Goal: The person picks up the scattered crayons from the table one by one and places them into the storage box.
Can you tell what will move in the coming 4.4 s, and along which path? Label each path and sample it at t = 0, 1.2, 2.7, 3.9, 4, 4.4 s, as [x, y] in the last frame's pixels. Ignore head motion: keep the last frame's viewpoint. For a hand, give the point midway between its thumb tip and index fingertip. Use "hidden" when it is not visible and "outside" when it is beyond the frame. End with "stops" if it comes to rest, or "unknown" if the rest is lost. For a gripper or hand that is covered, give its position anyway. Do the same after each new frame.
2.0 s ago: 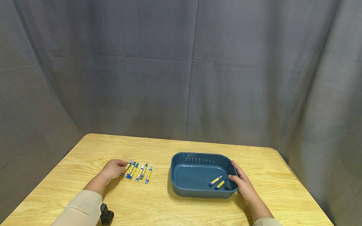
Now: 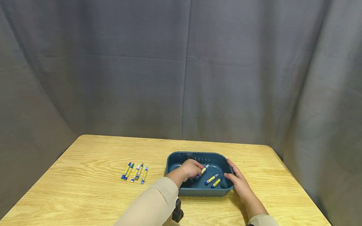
royal blue crayon with yellow wrapper: [126, 171] [126, 171] [126, 171] [127, 169] [127, 169] [135, 161]
left hand: [202, 169] [200, 169] [131, 160] [130, 165] [130, 164] [139, 157]

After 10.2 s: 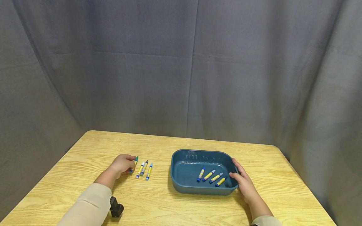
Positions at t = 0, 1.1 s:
green crayon with yellow wrapper: [134, 164] [166, 151]
left hand: [138, 159] [169, 146]

